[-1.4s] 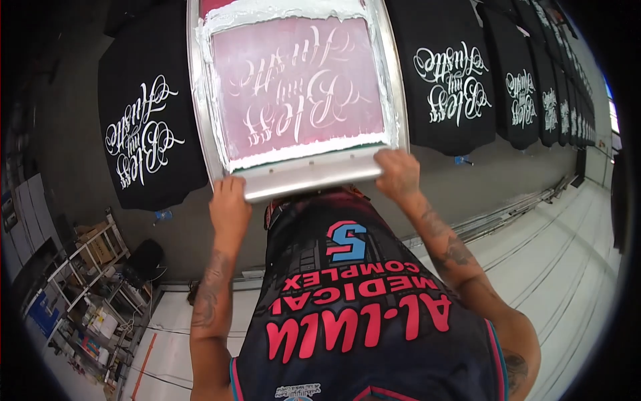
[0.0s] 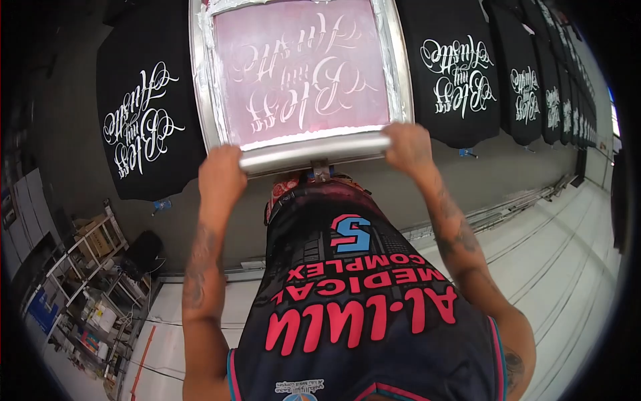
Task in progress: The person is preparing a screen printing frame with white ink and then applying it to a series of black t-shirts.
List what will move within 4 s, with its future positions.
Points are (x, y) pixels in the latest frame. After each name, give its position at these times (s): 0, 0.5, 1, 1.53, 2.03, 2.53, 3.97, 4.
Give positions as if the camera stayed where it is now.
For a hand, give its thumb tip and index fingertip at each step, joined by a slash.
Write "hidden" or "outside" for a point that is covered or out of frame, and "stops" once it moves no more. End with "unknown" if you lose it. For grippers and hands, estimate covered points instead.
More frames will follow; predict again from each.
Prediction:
aluminum screen printing frame with pink mesh: (299, 58) (299, 58) (299, 58) (295, 62) (302, 57) (305, 48) (447, 59) (446, 57)
metal-handled squeegee: (314, 151) (294, 13) outside outside (294, 3) (319, 164) (502, 71) (501, 69)
left hand: (237, 167)/(239, 153) (217, 26)/(217, 22) outside (319, 181)/(323, 196) (324, 180)/(329, 196) (332, 178)/(331, 191) (362, 104)/(357, 117) (361, 102)/(356, 115)
right hand: (388, 148)/(384, 136) (364, 14)/(365, 9) outside outside outside (354, 164)/(342, 152) (509, 83)/(500, 74) (508, 80)/(499, 71)

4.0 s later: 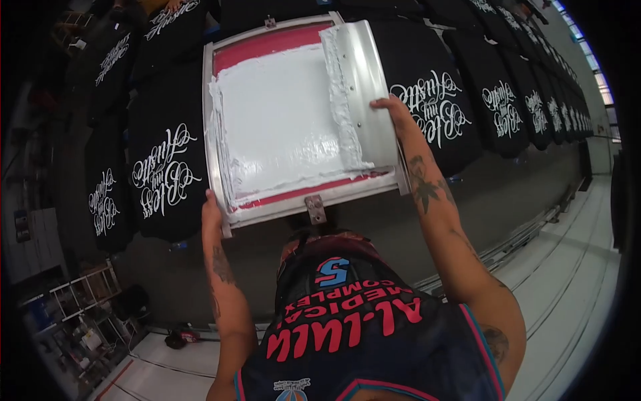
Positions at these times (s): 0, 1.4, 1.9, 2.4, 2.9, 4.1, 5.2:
metal-handled squeegee: (363, 96) (284, 80) (307, 193) (309, 201) (283, 81) (288, 99) (285, 79)
left hand: (208, 190)/(222, 199) (223, 153)/(205, 136) (241, 218)/(247, 202) (250, 217)/(252, 206) (228, 100)/(222, 95) (229, 117)/(222, 112) (231, 97)/(225, 92)
right hand: (371, 105)/(367, 100) (305, 71)/(300, 65) (380, 184)/(371, 172) (377, 188)/(369, 178) (340, 77)/(342, 65) (347, 96)/(349, 86) (339, 74)/(339, 62)

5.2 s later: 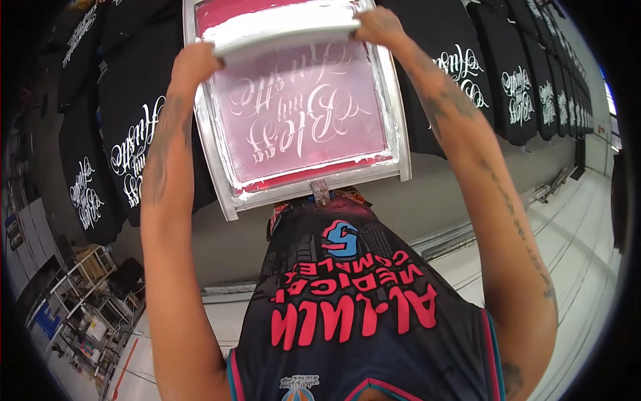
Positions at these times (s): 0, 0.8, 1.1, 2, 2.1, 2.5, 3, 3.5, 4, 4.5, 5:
aluminum screen printing frame with pink mesh: (293, 92) (293, 92) (293, 92) (291, 80) (289, 81) (294, 84) (296, 81) (298, 93) (425, 86) (443, 74) (438, 81)
metal-handled squeegee: (287, 37) (306, 137) (283, 23) (277, 16) (273, 6) (284, 33) (318, 192) (387, 78) (484, 95) (488, 74) (486, 86)
left hand: (219, 61)/(211, 55) (232, 160)/(234, 153) (213, 42)/(212, 38) (322, 208)/(325, 223) (322, 201)/(318, 211) (329, 201)/(326, 207) (334, 201)/(328, 200) (209, 172)/(220, 175) (332, 149)/(332, 158) (365, 124)/(359, 137) (362, 122)/(354, 133)
right hand: (354, 35)/(353, 21) (380, 129)/(375, 122) (354, 22)/(351, 12) (307, 9)/(295, 2) (301, 2)/outside (310, 29)/(296, 18) (351, 190)/(338, 181) (394, 88)/(390, 80) (492, 111)/(482, 98) (497, 83)/(487, 75) (493, 84)/(486, 82)

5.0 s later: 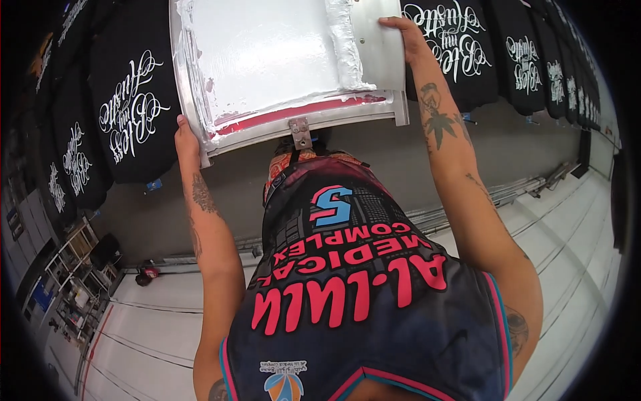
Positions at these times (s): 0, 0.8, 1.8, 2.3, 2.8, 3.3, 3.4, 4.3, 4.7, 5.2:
metal-handled squeegee: (373, 28) outside (292, 94) (282, 52) (295, 123) outside (274, 23) (273, 24) outside outside
left hand: (179, 115)/(194, 122) (192, 67)/(168, 56) (220, 123)/(221, 111) (201, 85)/(200, 72) (226, 144)/(226, 133) (200, 10)/(197, 4) (204, 52)/(197, 45) (201, 49)/(201, 44) outside (233, 59)/(231, 51)
right hand: (383, 21)/(375, 23) outside (370, 96)/(368, 84) (361, 47)/(361, 34) (371, 111)/(370, 104) outside (351, 18)/(354, 8) (350, 17)/(349, 12) outside outside

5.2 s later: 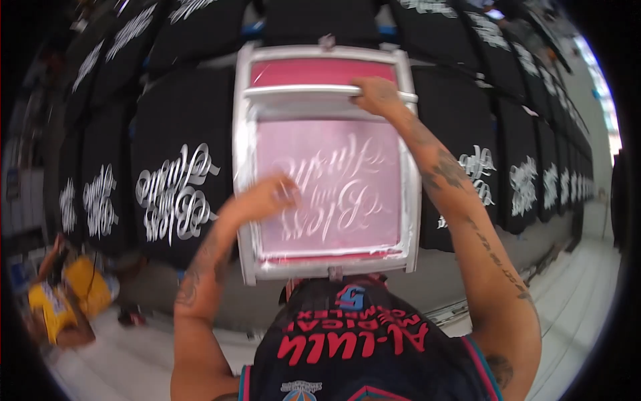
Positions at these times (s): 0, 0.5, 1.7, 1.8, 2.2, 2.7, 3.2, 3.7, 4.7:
aluminum screen printing frame with pink mesh: (327, 162) (320, 169) (319, 173) (320, 171) (337, 170) (465, 202) (469, 202) stops
metal-handled squeegee: (327, 100) (322, 85) (381, 169) (406, 165) (422, 172) (532, 234) (541, 244) (544, 238) (503, 197)
left hand: (294, 204)/(289, 189) (341, 275)/(337, 281) (271, 250)/(266, 248) (238, 236)/(230, 235) (235, 235)/(247, 236) (381, 225)/(378, 233) (387, 215)/(388, 226) (380, 213)/(383, 224) (386, 254)/(382, 252)
right hand: (356, 102)/(357, 89) (343, 80)/(339, 70) (396, 192)/(400, 179) (410, 175)/(411, 169) (430, 187)/(421, 180) (532, 247)/(527, 238) (540, 261)/(535, 254) (542, 258)/(537, 249) (510, 211)/(504, 195)

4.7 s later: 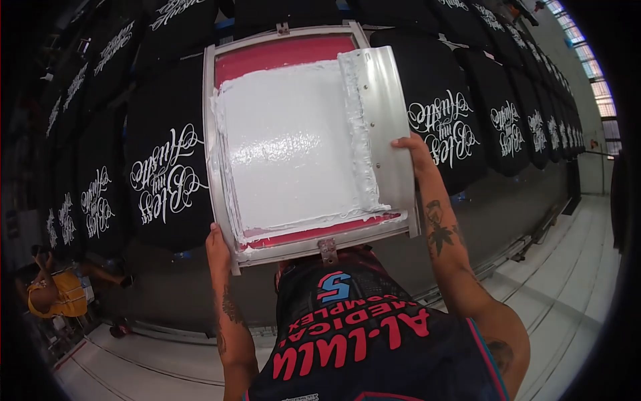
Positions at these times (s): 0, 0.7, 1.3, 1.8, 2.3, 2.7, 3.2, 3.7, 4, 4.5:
metal-handled squeegee: (381, 130) (382, 134) (380, 143) (292, 100) (316, 215) (314, 225) (295, 123) (314, 225) (292, 117) (313, 220)
left hand: (211, 224)/(227, 227) (214, 205)/(226, 213) (219, 211)/(229, 220) (228, 166)/(208, 148) (249, 239)/(255, 223) (255, 242)/(258, 228) (236, 140)/(232, 130) (254, 241)/(256, 232) (233, 130)/(233, 125) (253, 232)/(255, 226)
right hand: (395, 144)/(387, 128) (387, 131)/(381, 129) (386, 139)/(381, 135) (309, 92)/(305, 80) (379, 210)/(376, 197) (374, 219)/(367, 207) (352, 120)/(352, 106) (376, 215)/(367, 206) (352, 112)/(351, 108) (373, 211)/(368, 204)

